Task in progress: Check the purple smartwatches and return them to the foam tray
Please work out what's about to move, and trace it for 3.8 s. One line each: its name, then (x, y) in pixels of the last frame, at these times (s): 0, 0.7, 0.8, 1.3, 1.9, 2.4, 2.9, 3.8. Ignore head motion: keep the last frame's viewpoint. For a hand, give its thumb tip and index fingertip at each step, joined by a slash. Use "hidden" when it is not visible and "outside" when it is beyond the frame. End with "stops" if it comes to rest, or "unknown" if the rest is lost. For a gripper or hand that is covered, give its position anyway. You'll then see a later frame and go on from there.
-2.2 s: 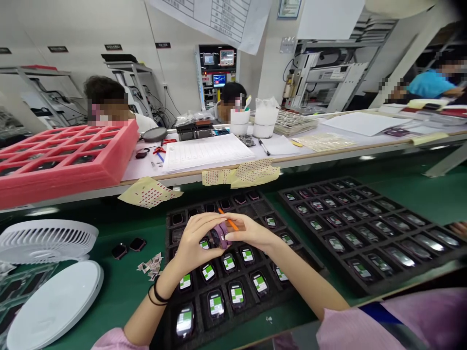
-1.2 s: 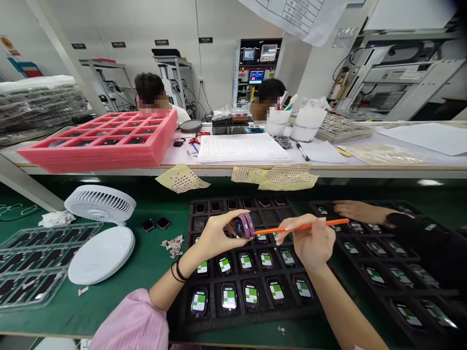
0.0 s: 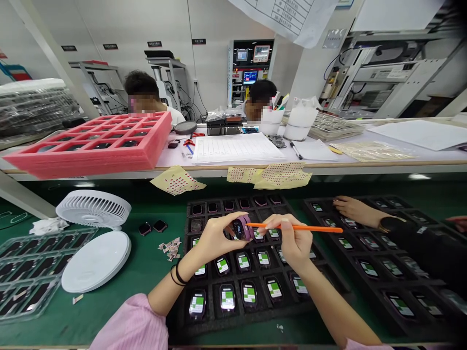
orange stick tool: (295, 227) (300, 223) (270, 220) (264, 222) stops
purple smartwatch: (239, 228) (238, 225) (237, 224) (240, 221) (240, 220) (243, 216) (243, 215) (238, 220)
purple smartwatch: (247, 227) (246, 223) (244, 222) (247, 218) stops
left hand: (243, 240)/(248, 215) (241, 235)/(246, 213) (238, 233)/(244, 213) (247, 232)/(242, 211) (247, 230)/(242, 213) (245, 228)/(236, 222) (244, 227)/(236, 227) (239, 229)/(240, 210)
right hand: (282, 221)/(268, 231) (277, 214)/(266, 224) (255, 219)/(260, 225) (244, 224)/(262, 225) (243, 224)/(263, 226) (245, 222)/(262, 225) (245, 224)/(262, 226) (248, 218)/(262, 225)

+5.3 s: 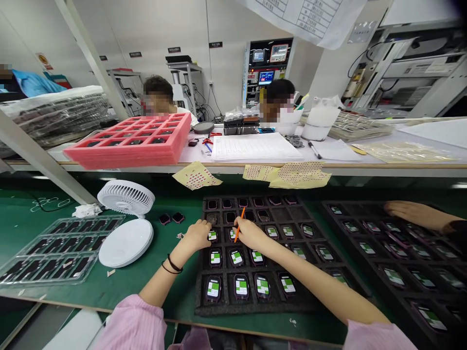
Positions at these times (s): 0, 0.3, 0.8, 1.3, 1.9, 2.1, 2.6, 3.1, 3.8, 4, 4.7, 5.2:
orange stick tool: (239, 225) (235, 227) (248, 207) (274, 204) (276, 206) (274, 206) (277, 206) stops
purple smartwatch: (212, 234) (212, 235) (222, 211) (246, 208) (244, 209) (245, 208) (246, 209) (245, 206) (244, 206) (243, 206) (242, 210) (245, 210)
purple smartwatch: (232, 233) (229, 235) (240, 216) (262, 212) (260, 211) (260, 210) stops
left hand: (207, 242)/(212, 233) (210, 243)/(212, 232) (228, 222)/(222, 207) (249, 203)/(249, 200) (251, 207)/(247, 202) (249, 203)/(248, 201) (246, 201)/(248, 201) (245, 202)/(246, 198) (248, 205)/(246, 198) (247, 203)/(245, 198) (248, 205)/(245, 203) (246, 202)/(247, 202)
right hand: (234, 230)/(233, 229) (228, 229)/(226, 228) (241, 209)/(235, 209) (261, 204)/(258, 204) (261, 206)/(258, 203) (260, 207)/(258, 203) (264, 205)/(260, 203) (263, 205)/(260, 202) (261, 208)/(259, 202) (261, 207)/(261, 203) stops

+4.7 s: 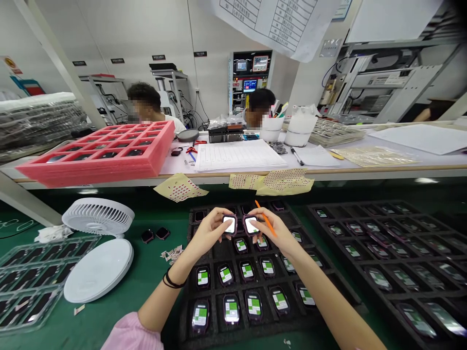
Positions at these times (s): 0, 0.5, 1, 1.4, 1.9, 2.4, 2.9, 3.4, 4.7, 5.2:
left hand: (234, 220)/(231, 216) (232, 217)/(234, 215) (232, 216)/(234, 218) (237, 226)/(234, 213) (235, 217)/(232, 220) (238, 230)/(233, 215) (235, 219)/(230, 219) (234, 216)/(231, 217) (229, 214)/(230, 213) (222, 208)/(228, 211)
right hand: (249, 221)/(249, 217) (250, 219)/(250, 216) (250, 219)/(253, 219) (246, 231)/(249, 215) (252, 218)/(256, 220) (247, 233)/(251, 217) (252, 219)/(250, 219) (248, 232)/(247, 216) (250, 227)/(247, 212) (252, 223)/(248, 212)

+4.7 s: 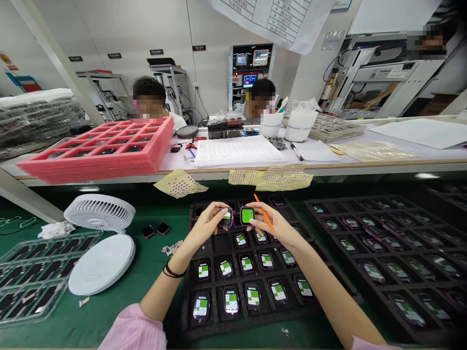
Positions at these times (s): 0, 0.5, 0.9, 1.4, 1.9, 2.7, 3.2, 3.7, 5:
orange stick tool: (264, 214) (265, 213) (265, 213) (258, 222) (263, 228) (261, 221) (296, 233) (294, 234) (296, 230)
purple smartwatch: (226, 218) (226, 214) (229, 213) (236, 226) (239, 231) (239, 231) (237, 225) (238, 226) (241, 230)
purple smartwatch: (247, 215) (249, 215) (248, 217) (243, 225) (246, 229) (247, 230) (244, 223) (244, 224) (249, 229)
left hand: (229, 208)/(229, 209) (221, 203)/(227, 206) (234, 221)/(231, 204) (237, 232)/(243, 216) (241, 238)/(249, 218) (241, 238)/(247, 217) (237, 234)/(242, 213) (237, 234)/(242, 213) (240, 237)/(247, 217)
right hand: (249, 221)/(247, 207) (251, 218)/(248, 207) (252, 212)/(246, 208) (244, 224)/(238, 213) (245, 234)/(237, 220) (251, 222)/(243, 211) (291, 219)/(268, 237) (284, 219)/(263, 237) (284, 215)/(267, 235)

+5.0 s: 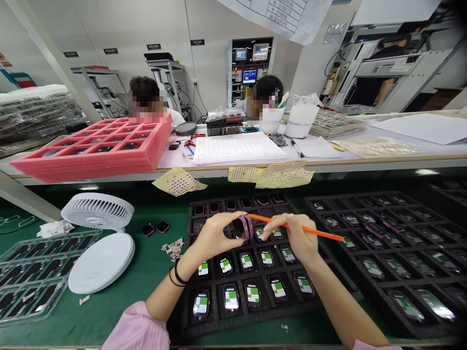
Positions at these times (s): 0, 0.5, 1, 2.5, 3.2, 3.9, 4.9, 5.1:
orange stick tool: (296, 227) (265, 219) (267, 218) (276, 212) (296, 205) (291, 212) (261, 227) (260, 229)
purple smartwatch: (241, 227) (240, 224) (242, 221) (230, 210) (269, 215) stops
purple smartwatch: (248, 227) (247, 222) (249, 219) (253, 216) (289, 209) hidden (286, 211) (286, 211)
purple smartwatch: (240, 238) (240, 238) (240, 238) (240, 238) (240, 238) (240, 238) (238, 226) (237, 220)
left hand: (239, 235)/(247, 215) (245, 233)/(246, 212) (248, 233)/(245, 212) (235, 218)/(231, 202) (272, 221)/(274, 208) (253, 222)/(254, 221) (244, 234)/(238, 220) (245, 231)/(237, 214)
right hand: (285, 213)/(267, 233) (244, 224)/(261, 223) (248, 219)/(264, 222) (257, 210)/(275, 215) (285, 207)/(294, 208) (279, 216)/(286, 217) (255, 237)/(251, 230) (257, 244)/(252, 230)

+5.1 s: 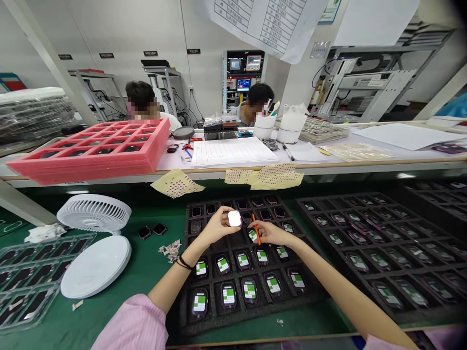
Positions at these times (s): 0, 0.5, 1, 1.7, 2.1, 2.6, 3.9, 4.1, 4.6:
orange stick tool: (256, 229) (246, 217) (243, 230) stops
purple smartwatch: (234, 219) (228, 212) (228, 210) (228, 215) stops
purple smartwatch: (253, 234) (250, 208) (246, 205) (250, 187) (249, 188) (248, 189) (252, 193) (251, 192) (252, 186)
left hand: (242, 231)/(234, 214) (236, 224)/(229, 206) (233, 213)/(231, 202) (231, 212)/(231, 207) (229, 211)/(231, 206) (232, 213)/(231, 207) (230, 221)/(233, 200) (233, 221)/(231, 201) (230, 212)/(231, 202)
right hand: (253, 243)/(248, 230) (254, 216)/(250, 205) (245, 213)/(242, 203) (245, 212)/(239, 205) (244, 211)/(239, 205) (245, 209)/(239, 206) (249, 206)/(241, 204) (248, 206)/(241, 204) (244, 215)/(239, 205)

